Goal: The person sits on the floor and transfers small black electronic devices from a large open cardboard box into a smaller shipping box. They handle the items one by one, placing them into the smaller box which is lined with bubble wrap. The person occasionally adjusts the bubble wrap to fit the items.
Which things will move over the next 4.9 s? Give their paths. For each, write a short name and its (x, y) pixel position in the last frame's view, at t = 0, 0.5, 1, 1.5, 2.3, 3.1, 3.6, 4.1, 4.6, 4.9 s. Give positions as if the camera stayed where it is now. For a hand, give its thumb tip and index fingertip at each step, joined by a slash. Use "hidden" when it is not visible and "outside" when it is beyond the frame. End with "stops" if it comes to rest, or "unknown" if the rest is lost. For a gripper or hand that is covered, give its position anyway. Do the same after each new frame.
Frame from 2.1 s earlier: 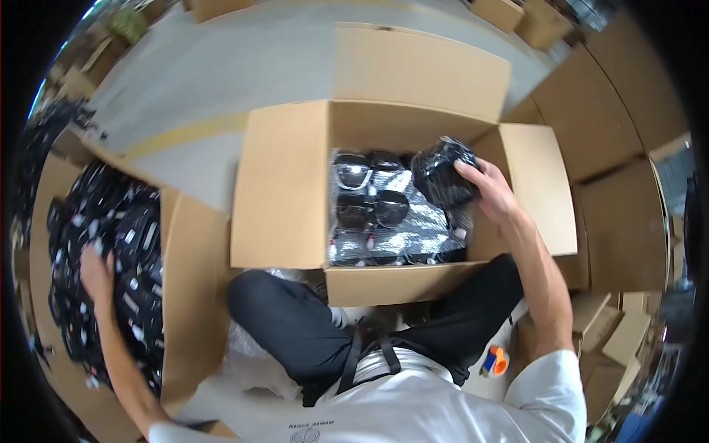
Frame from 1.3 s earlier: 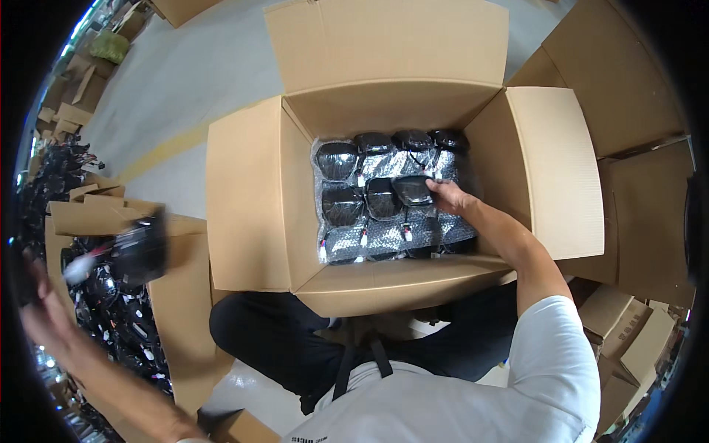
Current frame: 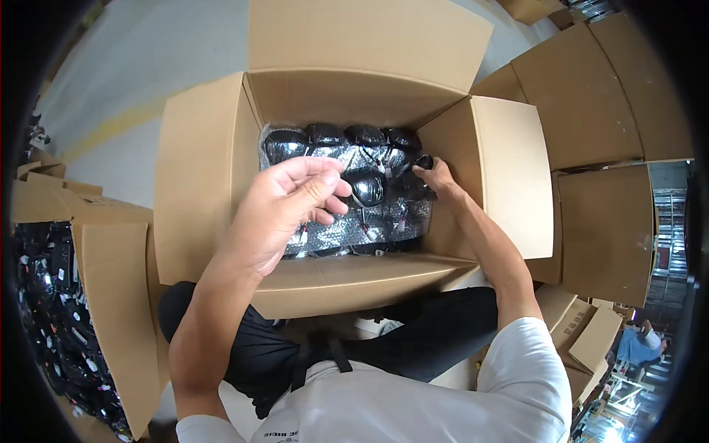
black plastic-wrapped device: (417, 178) (396, 215) (402, 201) stops
black plastic-wrapped device: hidden hidden (177, 169) (183, 155) (310, 167) (296, 239) (285, 239) stops
black plastic-wrapped device: hidden hidden (68, 265) (68, 265) (68, 265) (68, 265) (80, 254) (82, 256) (53, 286) (68, 255)
left hand: (336, 175)/(345, 172) (97, 214)/(108, 180) (199, 204)/(204, 203) (187, 161)/(184, 165) (241, 150)/(234, 134) (220, 155)/(206, 128) (67, 256)/(57, 264) (70, 237)/(70, 241) (42, 290)/(37, 281) (30, 260)/(31, 228)
right hand: (413, 164)/(419, 162) (394, 200)/(397, 182) (217, 245)/(223, 241) (214, 253)/(221, 249) (334, 189)/(334, 142) (304, 254)/(321, 240) (305, 229)/(312, 223) (314, 235)/(318, 225) (296, 229)/(301, 220) (153, 270)/(119, 184)

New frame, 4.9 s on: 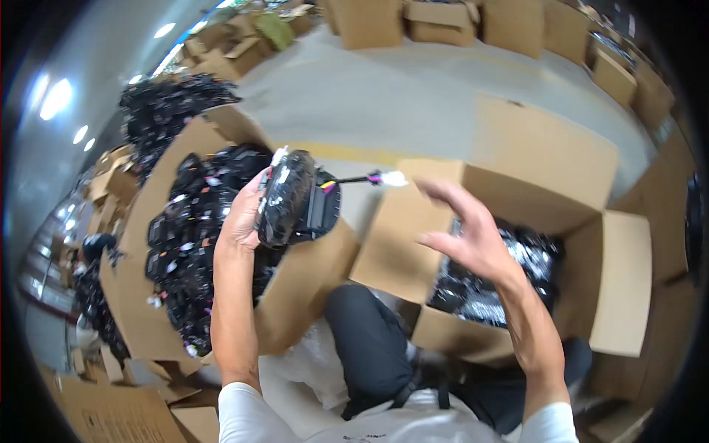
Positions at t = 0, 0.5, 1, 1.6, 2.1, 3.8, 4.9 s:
black plastic-wrapped device: (286, 197) (555, 164) (484, 308) (483, 308) (483, 308) (483, 308) hidden
black plastic-wrapped device: (318, 206) (473, 237) (475, 211) (486, 227) (536, 293) (518, 323) (520, 279)
left hand: (277, 182)/(286, 167) (470, 201)/(483, 208) (462, 184)/(468, 186) (478, 202)/(483, 203) (504, 202)/(497, 208) (504, 202)/(497, 201) (237, 254)/(227, 252)
right hand: (420, 244)/(424, 190) (556, 170)/(560, 159) (491, 299)/(494, 305) (506, 269)/(514, 254) (525, 292)/(531, 278) (521, 325)/(523, 320) (524, 295)/(527, 284)

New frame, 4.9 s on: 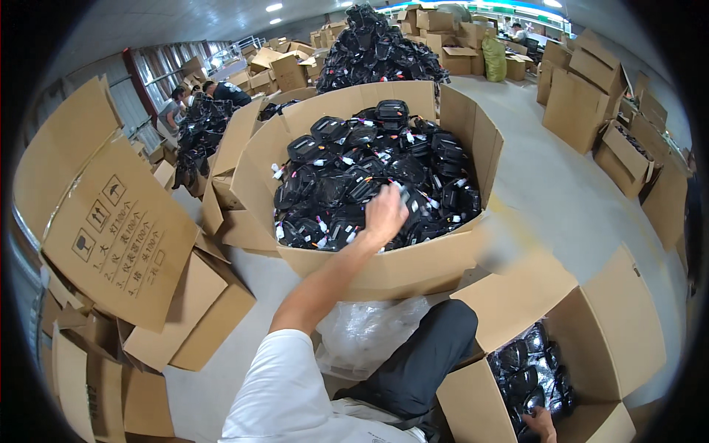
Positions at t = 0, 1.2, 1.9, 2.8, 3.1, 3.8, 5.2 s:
black plastic-wrapped device: (534, 403) (508, 420) stops
black plastic-wrapped device: (403, 205) (606, 364) (543, 425) (550, 420) (534, 428) (520, 419) hidden
clear bubble wrap sheet: hidden hidden hidden hidden hidden (410, 326) (470, 250)
left hand: (400, 202)/(394, 193) (536, 401)/(545, 390) (535, 396)/(548, 384) (532, 393)/(546, 382) (531, 390)/(546, 378) (422, 286)/(422, 290) (479, 151)/(489, 167)
right hand: (524, 418)/(532, 413) (580, 391)/(574, 389) outside (531, 429)/(549, 422) outside/(519, 442) (512, 427)/(516, 424) (494, 307)/(560, 249)

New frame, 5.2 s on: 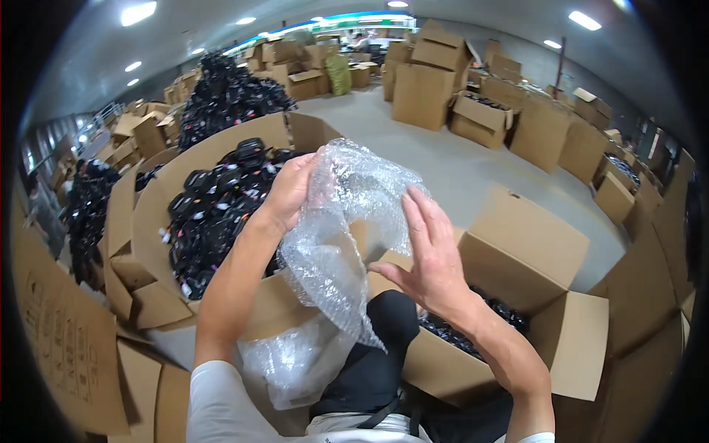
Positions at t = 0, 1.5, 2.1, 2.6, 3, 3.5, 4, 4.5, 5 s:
clear bubble wrap sheet: (341, 227) (496, 306) (497, 293) (471, 332) (467, 333) (464, 336) (471, 321) stops
black plastic-wrapped device: hidden hidden hidden hidden hidden hidden (307, 171) (299, 174) (405, 155)
left hand: (325, 155)/(336, 164) (439, 307)/(438, 306) (469, 255)/(470, 254) (435, 334)/(436, 322) (444, 325)/(451, 314) (469, 315)/(474, 304) (301, 201)/(306, 187) (298, 187)/(293, 177) (351, 177)/(365, 165)
right hand: (383, 263)/(410, 195) (511, 352)/(512, 353) (532, 332)/(532, 332) (500, 370)/(499, 373) (492, 380)/(496, 378) (499, 377)/(506, 368) (520, 370)/(520, 373) (527, 376)/(528, 377) (418, 261)/(418, 241)

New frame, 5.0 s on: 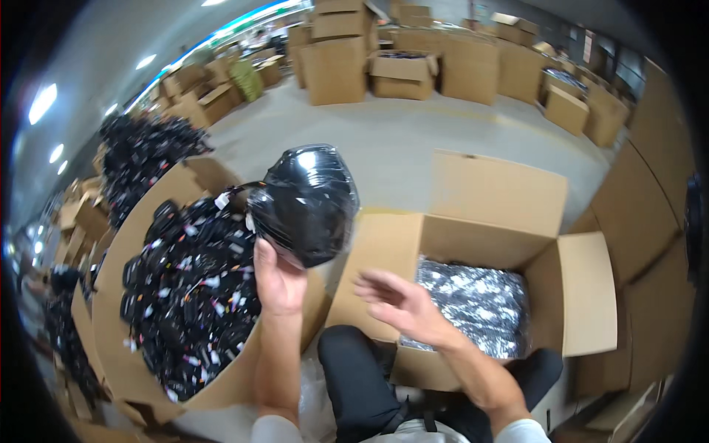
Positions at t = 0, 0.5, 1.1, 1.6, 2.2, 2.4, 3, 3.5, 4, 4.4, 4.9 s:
black plastic-wrapped device: (316, 183) (499, 194) (434, 269) (438, 269) (435, 273) (437, 271) stops
black plastic-wrapped device: (297, 225) (413, 180) (383, 219) (391, 218) (401, 221) (403, 221) (432, 219) (463, 278) (464, 269) stops
black plastic-wrapped device: hidden hidden hidden hidden hidden hidden hidden hidden hidden (236, 238) (211, 237)
left hand: (259, 243)/(274, 213) (416, 231)/(402, 203) (374, 239)/(371, 225) (380, 241)/(376, 226) (390, 243)/(387, 227) (392, 242)/(389, 226) (432, 250)/(431, 241) (445, 264)/(449, 263) (305, 250)/(300, 244) (253, 242)/(226, 231) (227, 244)/(216, 229)
right hand: (379, 307)/(373, 277) (529, 214)/(504, 199) (438, 270)/(438, 270) (441, 271)/(446, 275) (441, 274)/(443, 279) (446, 269)/(447, 276) (458, 218)/(446, 219) (468, 268)/(473, 265) (507, 298)/(509, 287) (515, 318)/(518, 310) (521, 316)/(523, 313)

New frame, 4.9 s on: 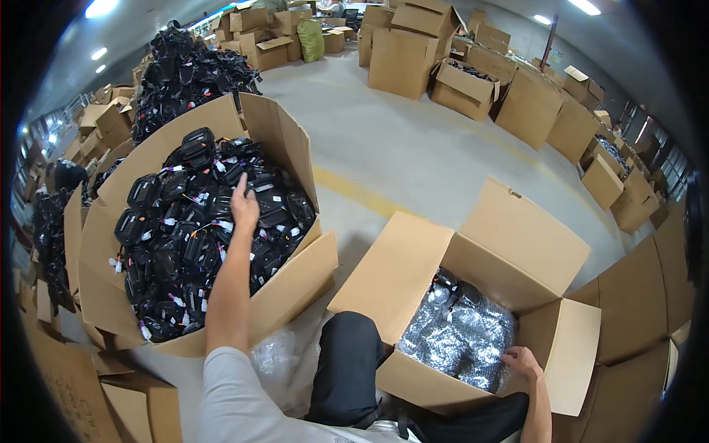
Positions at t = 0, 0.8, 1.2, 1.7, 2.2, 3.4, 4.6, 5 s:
black plastic-wrapped device: (240, 179) (422, 257) (532, 271) (489, 314) stops
black plastic-wrapped device: (227, 202) (382, 276) (466, 275) (454, 265) (458, 278) (506, 323) (517, 315) (517, 315)
black plastic-wrapped device: hidden hidden hidden hidden hidden hidden (358, 244) (465, 307)
left hand: (253, 192)/(246, 173) (371, 255)/(378, 242) (457, 246)/(464, 233) (442, 246)/(444, 238) (447, 268)/(449, 259) (474, 283)/(472, 271) (329, 236)/(335, 213) (434, 247)/(427, 244)
right hand: (506, 358)/(508, 355) (447, 259)/(411, 263) (545, 268)/(531, 263) (495, 311)/(499, 308) (476, 305)/(489, 279) (489, 323)/(499, 305) (434, 323)/(438, 288) (466, 307)/(469, 305)

